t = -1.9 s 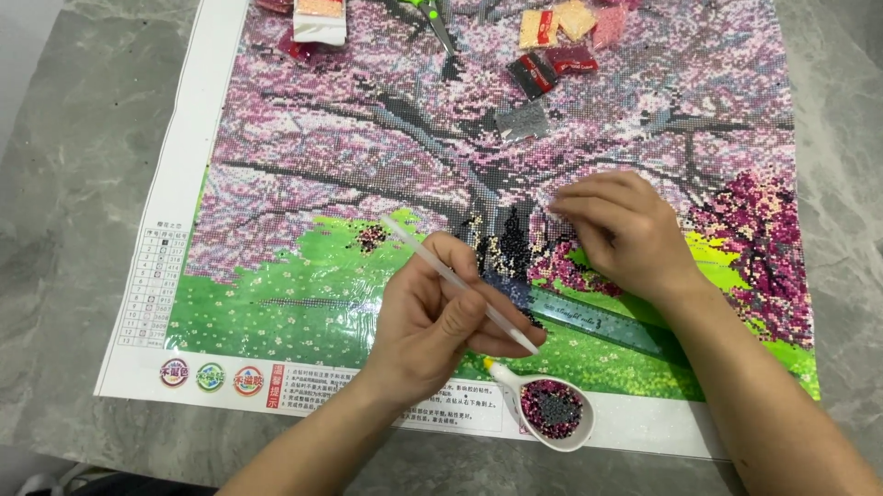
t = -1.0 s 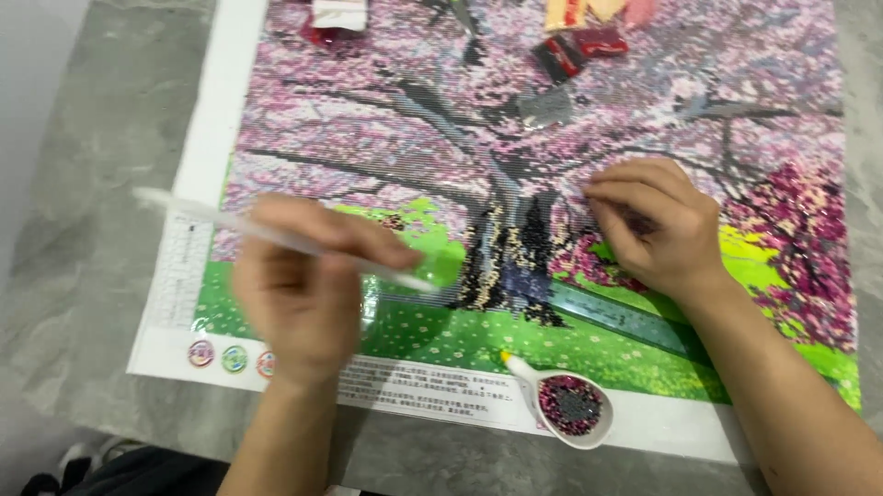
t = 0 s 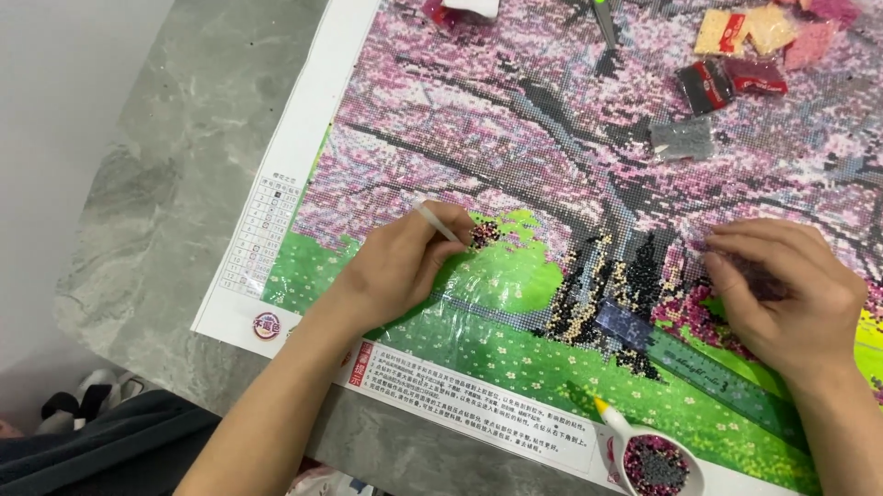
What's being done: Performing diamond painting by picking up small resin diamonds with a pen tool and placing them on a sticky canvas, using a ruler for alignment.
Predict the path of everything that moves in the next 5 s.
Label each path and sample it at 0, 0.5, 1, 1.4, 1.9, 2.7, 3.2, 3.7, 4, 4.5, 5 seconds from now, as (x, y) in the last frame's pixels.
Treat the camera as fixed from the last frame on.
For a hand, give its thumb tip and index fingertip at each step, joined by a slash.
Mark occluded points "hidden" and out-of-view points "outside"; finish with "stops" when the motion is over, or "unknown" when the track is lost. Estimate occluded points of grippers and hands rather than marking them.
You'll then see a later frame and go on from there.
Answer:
left hand: (456, 244)/(463, 223) (459, 257)/(468, 241) (457, 253)/(467, 241) (457, 249)/(466, 238) (463, 255)/(472, 243) (464, 256)/(474, 244) (458, 246)/(466, 238) (461, 251)/(467, 241) (461, 252)/(470, 243) (463, 254)/(471, 244) (466, 260)/(475, 251)

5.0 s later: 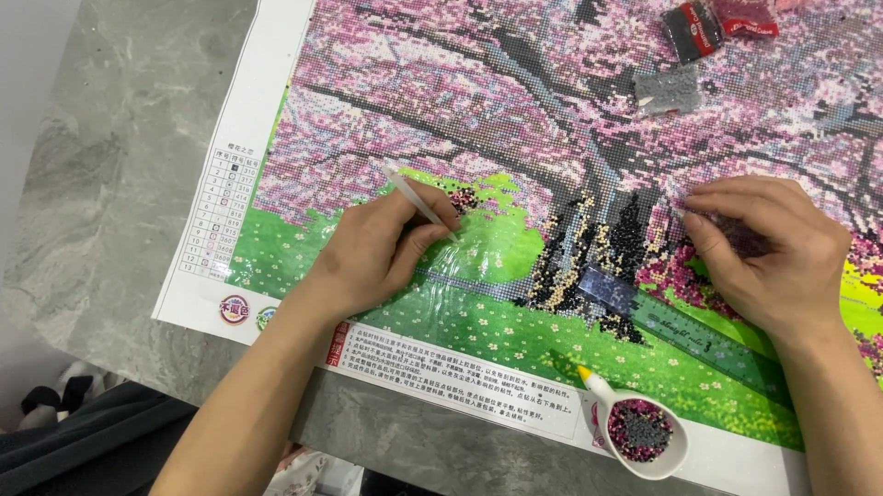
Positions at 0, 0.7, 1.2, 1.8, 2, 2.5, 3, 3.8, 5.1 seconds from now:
translucent white diamond painting pen: (422, 205) (407, 203) (452, 293) (522, 326) (543, 301) (560, 430) (566, 444) (499, 330) (510, 341)
left hand: (440, 228)/(449, 219) (438, 231)/(442, 216) (529, 335)/(543, 323) (645, 424)/(637, 379) (657, 380)/(636, 348) (686, 427)/(663, 402) (683, 423)/(667, 400) (525, 346)/(526, 329) (530, 349)/(531, 336)
right hand: (688, 209)/(690, 205) (690, 207)/(690, 206) (692, 210)/(691, 205) (694, 210)/(693, 206) (695, 223)/(702, 219) (662, 397)/(656, 356) (676, 379)/(653, 360) (584, 337)/(570, 319) (569, 355)/(542, 343)

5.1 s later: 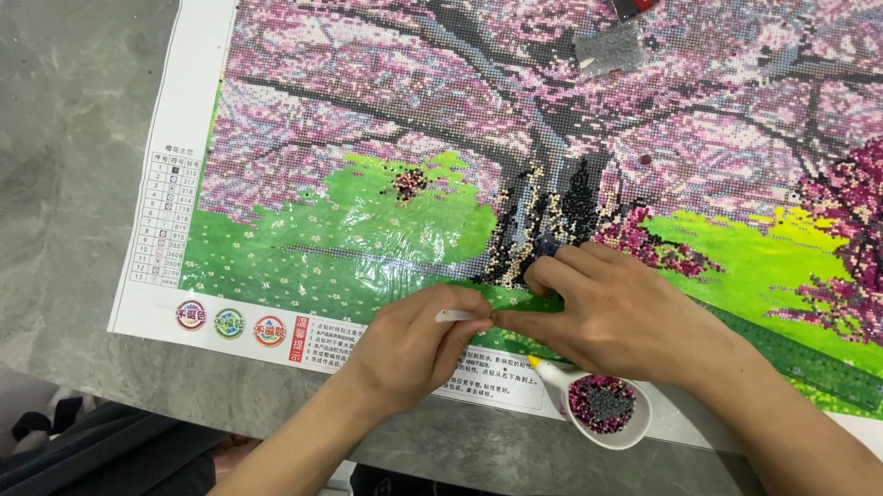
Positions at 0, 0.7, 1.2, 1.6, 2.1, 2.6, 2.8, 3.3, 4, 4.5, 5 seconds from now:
translucent white diamond painting pen: (462, 317) (469, 318) (423, 256) (426, 229) (434, 239) (414, 234) (435, 253) (469, 290) (474, 293) (462, 282) (421, 236)
left hand: (483, 323)/(483, 310) (488, 323)/(488, 313) (472, 286)/(475, 275) (466, 264)/(470, 249) (457, 263)/(460, 250) (460, 266)/(459, 250) (483, 283)/(482, 273) (493, 305)/(494, 291) (496, 303)/(497, 295) (491, 304)/(492, 290) (456, 264)/(456, 252)
right hand: (527, 326)/(500, 316) (526, 325)/(503, 316) (528, 298)/(524, 291) (523, 292)/(528, 291) (524, 293)/(529, 289) (539, 290)/(529, 290) (530, 305)/(522, 302) (513, 314)/(524, 310) (517, 314)/(521, 310) (520, 314)/(521, 310) (531, 298)/(521, 290)

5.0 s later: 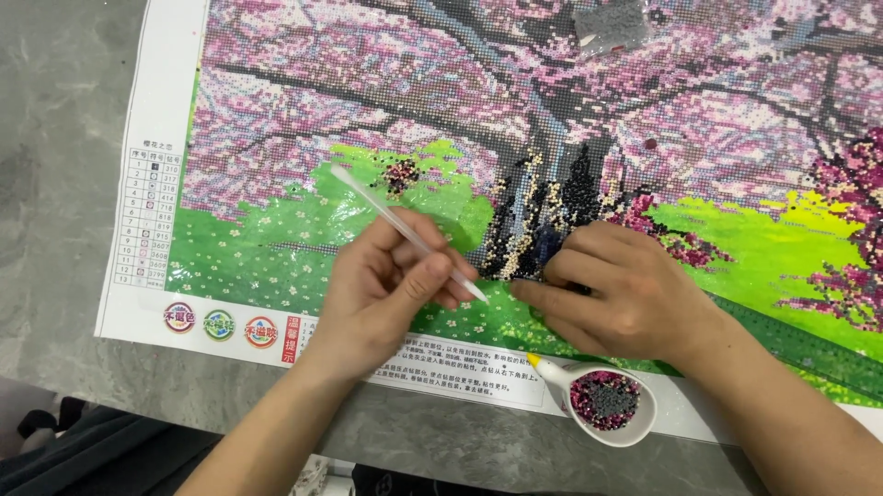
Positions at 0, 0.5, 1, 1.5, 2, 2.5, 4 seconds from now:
translucent white diamond painting pen: (410, 234) (478, 213) (470, 210) (471, 210) (469, 212) (469, 217) (453, 217)
left hand: (448, 263)/(448, 250) (494, 230)/(492, 225) (490, 228)/(485, 217) (492, 228)/(486, 216) (492, 229)/(486, 217) (493, 234)/(485, 219) (489, 235)/(484, 225)
right hand: (528, 295)/(518, 287) (521, 263)/(517, 250) (515, 267)/(516, 249) (516, 266)/(517, 250) (517, 267)/(516, 250) (518, 267)/(518, 251) (524, 269)/(523, 253)

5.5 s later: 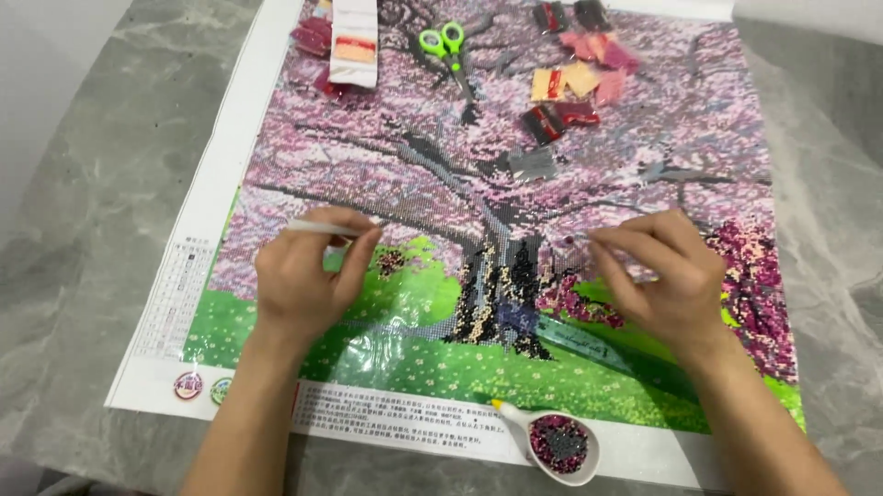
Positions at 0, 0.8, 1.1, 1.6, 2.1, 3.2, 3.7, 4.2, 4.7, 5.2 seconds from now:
translucent white diamond painting pen: (335, 229) (388, 244) (443, 267) (550, 334) (553, 302) (566, 247) (584, 216) (563, 218) (282, 214) (339, 230)
left hand: (380, 232)/(371, 231) (453, 261)/(451, 255) (652, 287)/(623, 249) (740, 355)/(724, 342) (717, 346)/(691, 323) (701, 322)/(658, 288) (679, 278)/(631, 243) (651, 297)/(635, 272) (338, 230)/(336, 221) (363, 237)/(359, 228)
right hand: (589, 249)/(587, 239) (642, 224)/(648, 215) (796, 192)/outside (784, 344)/outside (730, 349)/(855, 329) (746, 364)/(848, 346) (756, 369)/(847, 346) (747, 321)/(831, 313) (629, 219)/(655, 216) (590, 231)/(589, 220)

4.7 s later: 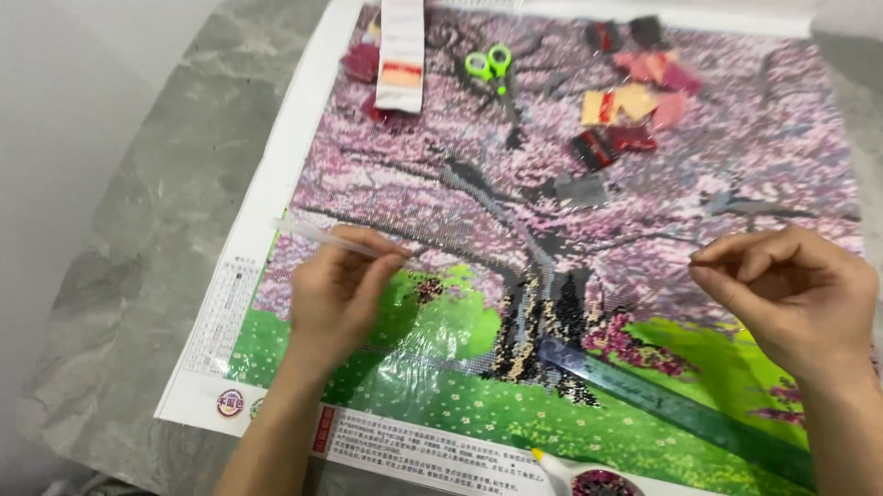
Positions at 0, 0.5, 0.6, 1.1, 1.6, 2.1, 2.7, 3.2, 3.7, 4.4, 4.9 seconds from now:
translucent white diamond painting pen: (349, 244) (398, 260) (396, 256) (398, 257) (401, 263) (400, 263) (404, 279) (492, 327) (499, 371) (512, 380) (480, 362)
left hand: (399, 263)/(398, 254) (420, 269)/(418, 260) (418, 266)/(416, 258) (416, 272)/(415, 267) (420, 277)/(417, 276) (422, 277)/(422, 269) (448, 305)/(445, 295) (551, 374)/(543, 356) (560, 376)/(560, 369) (567, 382)/(569, 369) (545, 367)/(544, 360)
right hand: (707, 278)/(740, 279) (658, 283)/(659, 271) (634, 317)/(632, 305) (542, 447)/(529, 427) (530, 480)/(506, 471) (524, 483)/(511, 480) (531, 489)/(517, 481) (559, 473)/(533, 449) (581, 392)/(554, 372) (574, 385)/(555, 375) (593, 393)/(586, 398)

